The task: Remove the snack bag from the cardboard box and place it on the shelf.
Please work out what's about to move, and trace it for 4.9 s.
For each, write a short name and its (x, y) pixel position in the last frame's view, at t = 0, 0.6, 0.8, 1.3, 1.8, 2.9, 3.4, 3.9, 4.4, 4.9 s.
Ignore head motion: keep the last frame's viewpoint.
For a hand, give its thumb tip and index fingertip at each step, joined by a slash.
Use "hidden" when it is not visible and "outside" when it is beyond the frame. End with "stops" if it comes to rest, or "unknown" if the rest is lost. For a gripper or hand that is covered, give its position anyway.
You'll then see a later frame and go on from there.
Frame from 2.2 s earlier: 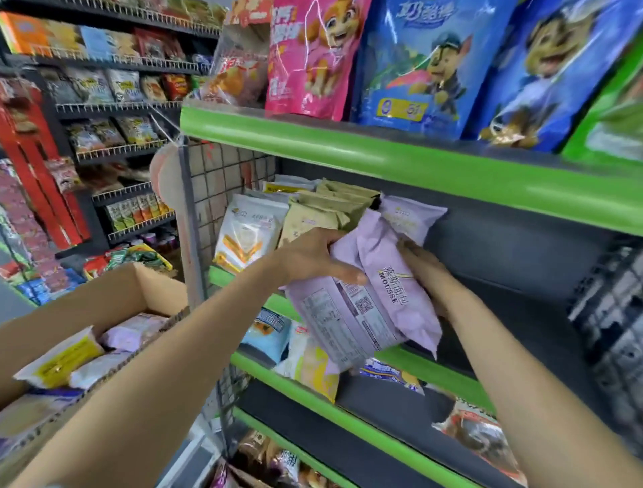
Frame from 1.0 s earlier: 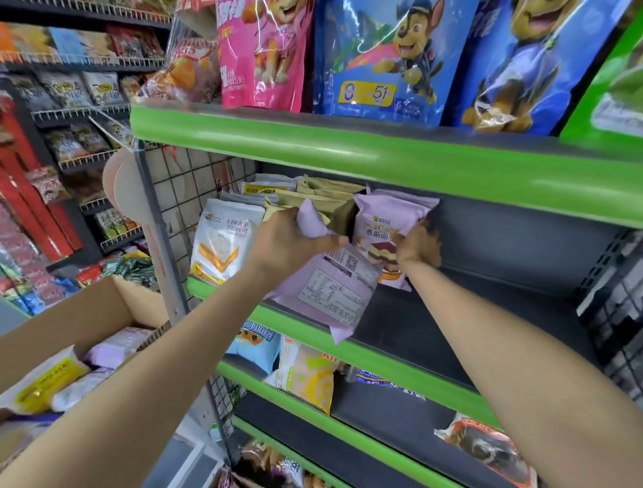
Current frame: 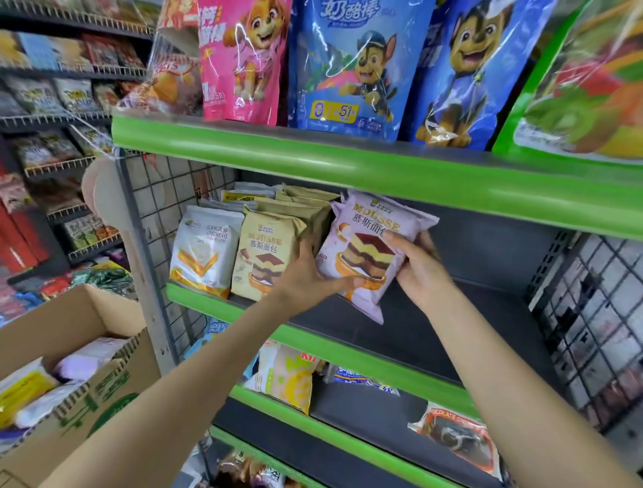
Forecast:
lilac mousse bread bag: (369, 252) (351, 250) (349, 257) (347, 259) (359, 232) stops
lilac mousse bread bag: hidden hidden hidden hidden outside outside outside outside outside (165, 270)
left hand: (366, 284)/(323, 234) (343, 260)/(318, 226) (340, 267)/(317, 228) (326, 244)/(319, 231) (109, 287)/(113, 277) outside outside outside outside (101, 230)/(115, 240)
right hand: (381, 237)/(389, 216) (352, 243)/(368, 232) (350, 246)/(369, 238) (358, 244)/(373, 216) (160, 293)/(150, 281) outside outside outside outside (158, 245)/(189, 245)

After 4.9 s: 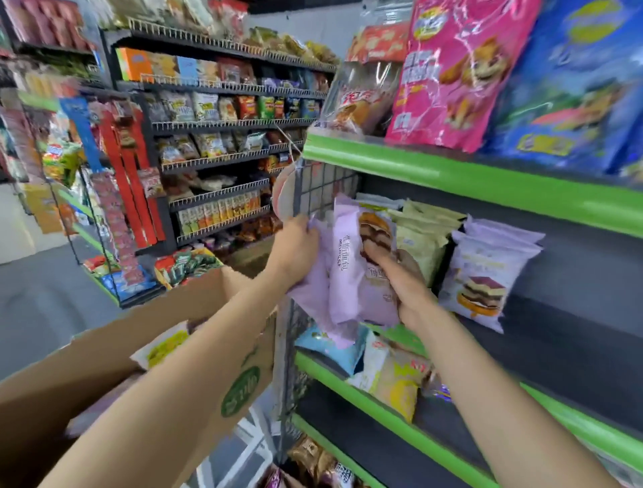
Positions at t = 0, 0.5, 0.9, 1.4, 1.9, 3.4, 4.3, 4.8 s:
lilac mousse bread bag: (362, 267) (488, 289) (482, 304) (472, 300) stops
lilac mousse bread bag: (316, 287) (440, 304) (437, 311) (470, 308) outside (608, 291) hidden hidden
pink and blue Xiandu bread bag: (132, 405) (132, 405) (132, 405) (132, 405) (132, 405) (132, 405) (132, 405) (114, 399)
left hand: (310, 227)/(312, 236) (414, 233)/(409, 244) (412, 244)/(411, 257) (448, 244)/(450, 245) (550, 272)/(549, 262) (585, 283)/(583, 273) (153, 304)/(152, 309) (88, 407)/(78, 413)
right hand: (358, 245)/(366, 247) (490, 264)/(470, 253) (466, 295)/(448, 285) (468, 295)/(460, 276) outside/(626, 303) (634, 302)/(616, 274) (210, 309)/(206, 304) (122, 418)/(145, 392)

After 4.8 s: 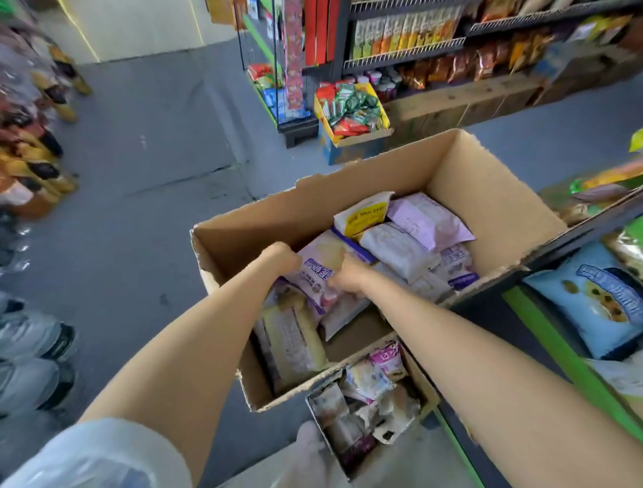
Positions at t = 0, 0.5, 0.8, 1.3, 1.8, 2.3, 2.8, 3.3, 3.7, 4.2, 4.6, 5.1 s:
white and orange toast bag: (344, 312) (344, 312) (344, 312) (326, 300) (322, 278) (438, 212) hidden hidden hidden hidden hidden hidden
white and navy blueberry toast bag: hidden (302, 282) (302, 282) (284, 253) (288, 244) (444, 164) hidden hidden hidden hidden hidden hidden
pink and blue Xiandu bread bag: (323, 267) (311, 244) (328, 285) stops
left hand: (294, 259)/(281, 257) (285, 293)/(272, 288) (299, 282)/(284, 290) (281, 260)/(264, 245) (277, 246)/(278, 241) (396, 187)/(414, 171) outside unknown
right hand: (322, 283)/(337, 259) (336, 242)/(331, 251) unknown

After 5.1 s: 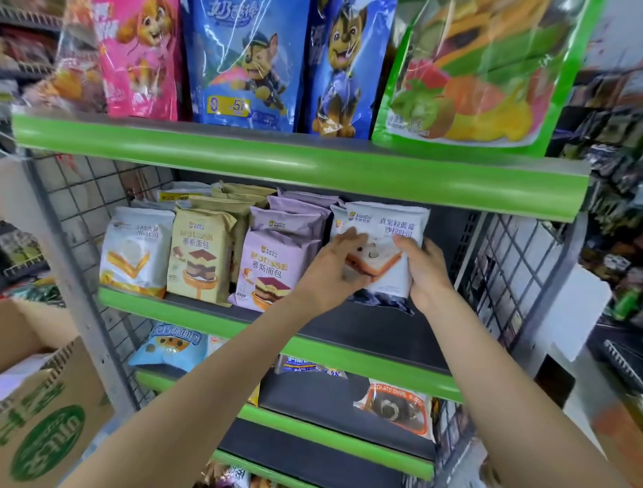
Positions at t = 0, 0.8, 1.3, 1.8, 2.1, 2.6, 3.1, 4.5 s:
white and navy blueberry toast bag: (379, 254) (362, 265) (357, 267) (351, 246) stops
yellow Molafei bread bag: outside outside outside outside outside outside outside (338, 332)
lilac mousse bread bag: (22, 374) (22, 374) (22, 374) (22, 374) (22, 374) (27, 371) outside (349, 240)
left hand: (367, 275)/(363, 232) (344, 286)/(349, 246) (336, 256)/(339, 243) (58, 295)/(72, 298) outside outside outside (317, 277)/(320, 270)
right hand: (388, 236)/(396, 237) (378, 270)/(389, 252) (375, 250)/(377, 228) (102, 297)/(89, 300) outside (5, 404)/(48, 379) (1, 345)/outside (359, 258)/(354, 250)

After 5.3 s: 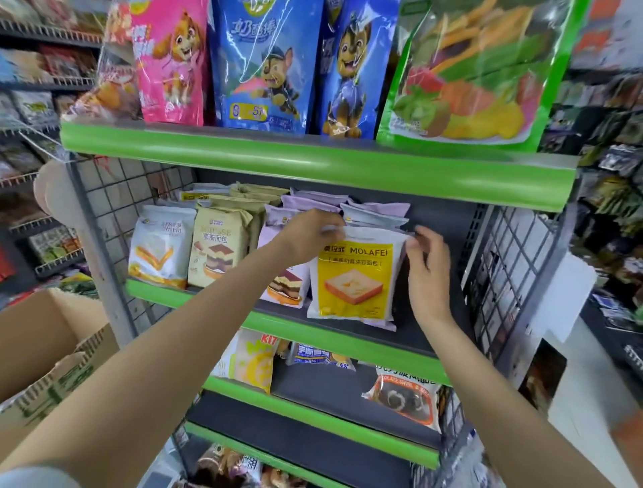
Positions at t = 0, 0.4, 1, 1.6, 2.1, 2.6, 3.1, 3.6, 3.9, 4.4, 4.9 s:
yellow Molafei bread bag: (355, 279) (362, 292) (357, 290) (353, 295) stops
white and orange toast bag: hidden hidden hidden hidden (0, 401) (27, 404) outside (53, 297) (142, 282) (205, 270) (283, 239)
pink and blue Xiandu bread bag: outside outside outside outside outside outside outside outside (36, 323) (112, 306) (206, 286)
left hand: (341, 229)/(342, 228) (355, 291)/(352, 249) (338, 277)/(342, 226) (30, 305)/(40, 310) outside outside outside outside (59, 271)/(67, 297) (143, 248)/(129, 271) (220, 246)/(208, 244)
right hand: (407, 241)/(411, 227) (361, 294)/(379, 264) (358, 283)/(396, 240) (63, 323)/(60, 313) outside (33, 399)/(27, 378) outside (42, 314)/(48, 299) (118, 285)/(157, 258) (204, 266)/(217, 264) (285, 226)/(293, 229)

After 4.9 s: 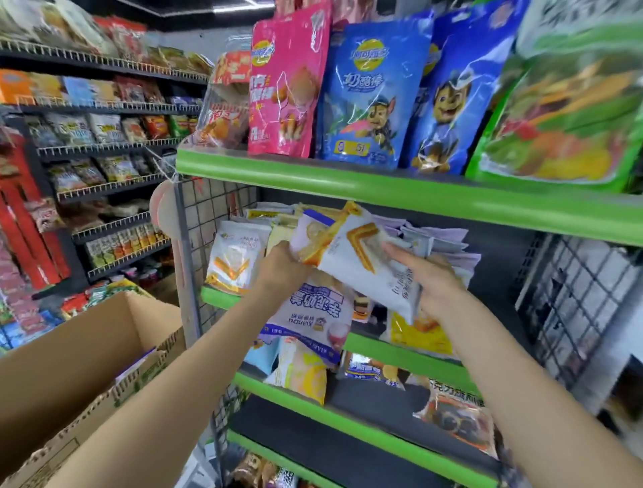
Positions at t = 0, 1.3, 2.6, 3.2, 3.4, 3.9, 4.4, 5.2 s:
lilac mousse bread bag: (460, 264) (460, 264) (460, 264) (460, 264) (460, 264) (460, 264) (460, 264) (463, 251)
white and orange toast bag: (367, 259) (520, 295) (489, 278) hidden hidden hidden hidden hidden
pink and blue Xiandu bread bag: (311, 297) (445, 299) (449, 282) (507, 301) (489, 273) (528, 269) (512, 272) (528, 275)
left hand: (314, 262)/(300, 260) (459, 268)/(415, 262) (448, 248)/(433, 251) (488, 278)/(465, 243) (465, 247)/(455, 251) (493, 269)/(473, 248) (505, 289)/(495, 260) (432, 253)/(428, 243)
right hand: (379, 247)/(381, 250) (546, 284)/(544, 258) (490, 242)/(491, 236) (498, 296)/(476, 250) (516, 263)/(544, 232) (540, 265)/(561, 254) (529, 289)/(536, 276) (466, 257)/(450, 241)

